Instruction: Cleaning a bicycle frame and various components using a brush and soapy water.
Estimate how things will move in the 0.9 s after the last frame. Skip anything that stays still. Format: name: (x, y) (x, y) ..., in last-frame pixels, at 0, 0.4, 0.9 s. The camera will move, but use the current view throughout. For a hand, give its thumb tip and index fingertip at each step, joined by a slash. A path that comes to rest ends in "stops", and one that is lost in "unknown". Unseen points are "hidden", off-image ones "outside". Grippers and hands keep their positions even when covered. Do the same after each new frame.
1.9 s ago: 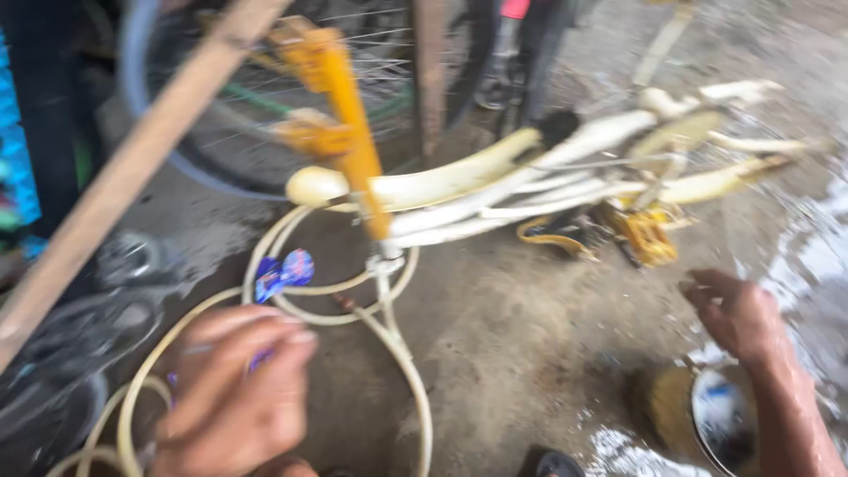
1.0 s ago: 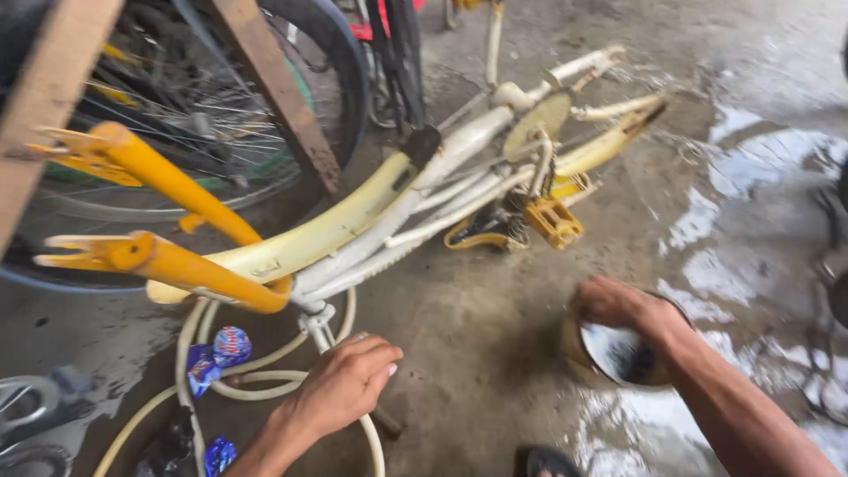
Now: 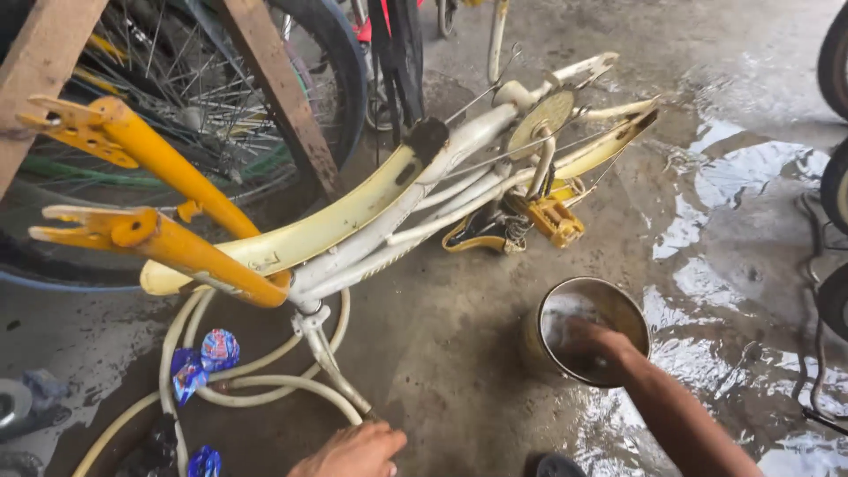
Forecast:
left hand: (384, 466)/(393, 438) (385, 467)/(389, 446) (387, 472)/(390, 457)
right hand: (550, 321)/(547, 308) (554, 299)/(549, 288) (548, 349)/(541, 341)

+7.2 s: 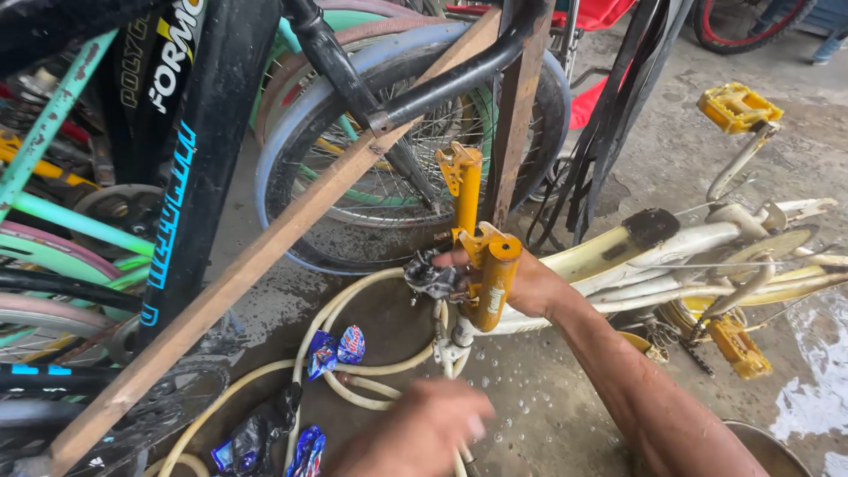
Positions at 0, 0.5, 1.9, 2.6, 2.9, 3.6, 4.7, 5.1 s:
round metal pot: (755, 453) (755, 453) (723, 472) (590, 453) (541, 470) (601, 429) (603, 418) (603, 418)
dark gray cleaning rag: (432, 276) hidden (476, 406) hidden hidden (580, 409) (527, 248) (485, 247)
white bicycle frame with yellow fork and fenders: (623, 276) (626, 271) (624, 276) (624, 276) (624, 276) (624, 276) (661, 285) (656, 294)
left hand: (463, 415)/(474, 408) (469, 284)/(475, 259) (479, 406)/(471, 400) (610, 448)/(601, 430) outside/(576, 466) (566, 405)/(583, 382) (514, 271)/(515, 228) (481, 276)/(494, 261)
right hand: (468, 275)/(446, 249) (521, 279)/(500, 257) outside (636, 436)/(605, 404) (574, 427)/(548, 410) (612, 392)/(614, 366) (514, 297)/(501, 261) (506, 303)/(494, 273)

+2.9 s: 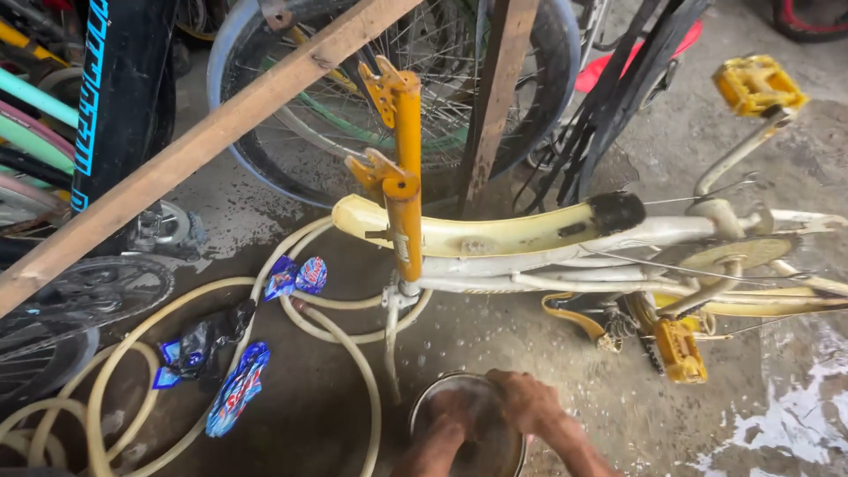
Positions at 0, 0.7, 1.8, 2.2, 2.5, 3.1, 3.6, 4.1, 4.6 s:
round metal pot: (466, 427) (535, 400) (544, 389) stops
dark gray cleaning rag: hidden (507, 376) (398, 183) (373, 181) (387, 231) (446, 256) (424, 173) (429, 268) (428, 256)
white bicycle frame with yellow fork and fenders: (563, 252) (563, 252) (581, 256) (573, 265) (578, 265) (579, 265) (579, 265) (574, 243) (570, 240)
left hand: (514, 448)/(515, 431) (494, 370)/(517, 351) (389, 209)/(380, 157) (371, 213)/(378, 197) (394, 250)/(402, 237) (425, 271)/(425, 264) (405, 222)/(383, 194) (409, 279)/(412, 260) (417, 273)/(402, 235)
right hand: (509, 393)/(489, 374) (551, 367)/(562, 343) (426, 246)/(422, 208) (417, 252)/(413, 218) (421, 258)/(419, 224) (472, 270)/(473, 192) (436, 195)/(453, 196) (447, 268)/(457, 268) (450, 269)/(450, 255)

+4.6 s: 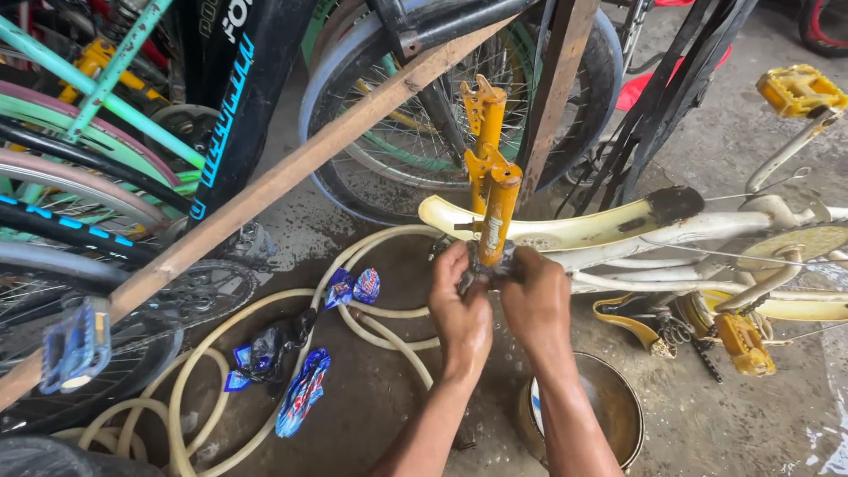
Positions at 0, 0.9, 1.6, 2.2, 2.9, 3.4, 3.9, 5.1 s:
dark gray cleaning rag: (490, 265) (481, 282) (445, 252) (407, 220) (504, 152) (489, 183) (475, 213) (468, 189)
white bicycle frame with yellow fork and fenders: (623, 249) (602, 258) (599, 257) (586, 261) (608, 252) (593, 252) (606, 255) (625, 261)
left hand: (481, 280)/(467, 245) (460, 277)/(461, 259) (476, 289)/(485, 260) (426, 225)/(422, 194) (486, 164)/(485, 160) (465, 195)/(470, 194) (465, 205)/(492, 200) (436, 176)/(442, 163)
right hand: (512, 276)/(510, 264) (484, 295)/(492, 277) (497, 267)/(488, 261) (514, 227)/(491, 216) (542, 197)/(488, 201) (520, 202)/(502, 200) (502, 197)/(501, 189) (495, 203)/(496, 196)

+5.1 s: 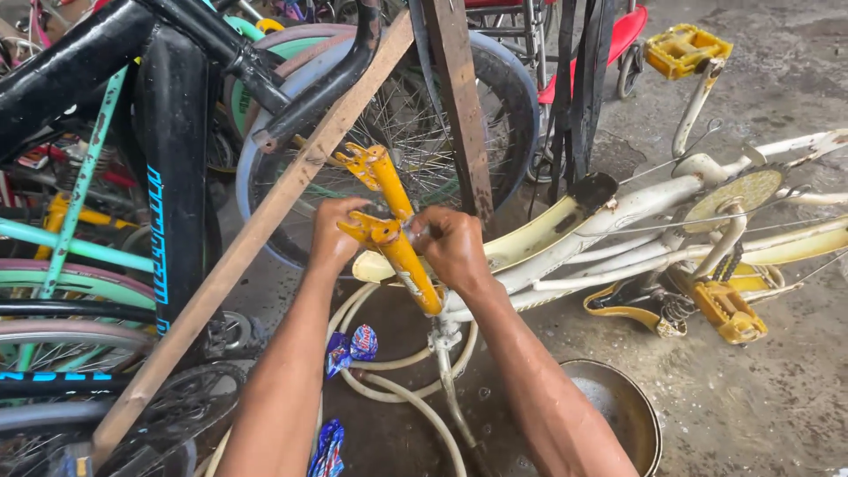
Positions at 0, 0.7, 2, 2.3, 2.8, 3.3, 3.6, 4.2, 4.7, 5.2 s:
dark gray cleaning rag: (398, 228) (409, 314) (381, 274) (379, 281) (387, 274) (361, 263) (357, 258) (346, 248) (378, 278) (316, 264)
white bicycle frame with yellow fork and fenders: (550, 258) (565, 254) (559, 252) (556, 250) (553, 258) (546, 265) (539, 266) (548, 256) (567, 271) (567, 270)
left hand: (371, 222)/(374, 208) (408, 304)/(415, 301) (377, 276)/(359, 263) (389, 275)/(374, 279) (401, 277)/(386, 281) (347, 258)/(352, 258) (387, 262)/(390, 240) (350, 264)/(342, 241) (376, 313)/(394, 268) (321, 269)/(324, 243)
right hand: (417, 237)/(415, 231) (457, 239)/(447, 239) (433, 270)/(430, 253) (433, 269)/(434, 255) (432, 276)/(433, 256) (432, 277)/(434, 251) (427, 292)/(428, 242) (428, 285)/(429, 242) (429, 274)/(440, 253) (446, 267)/(441, 255)

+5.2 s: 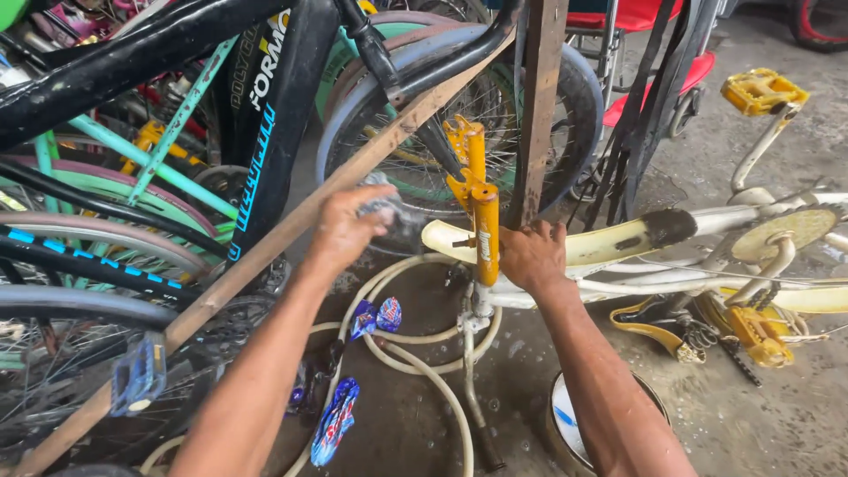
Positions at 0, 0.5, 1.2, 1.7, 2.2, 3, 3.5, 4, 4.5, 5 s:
dark gray cleaning rag: (387, 212) (464, 286) (658, 214) (552, 232) (637, 265) (695, 185) (647, 198) (660, 171) hidden hidden
white bicycle frame with yellow fork and fenders: (616, 266) (580, 267) (601, 258) (600, 253) (606, 255) (599, 246) (618, 243) (606, 252) (587, 259) (629, 262)
left hand: (391, 218)/(398, 194) (456, 288)/(473, 260) (644, 229)/(656, 208) (530, 247)/(540, 232) (629, 265)/(632, 247) (560, 243)/(569, 215) (576, 242)/(575, 217) (570, 230)/(571, 209) (557, 239)/(567, 228) (541, 258)/(571, 222)
right hand: (499, 243)/(494, 233) (570, 263)/(573, 255) (626, 261)/(613, 243) (647, 205)/(623, 194) (639, 222)/(619, 224) (730, 176)/(712, 149) (655, 214)/(640, 193) (664, 176)/(645, 154) (540, 234)/(530, 226) (544, 238)/(527, 223)

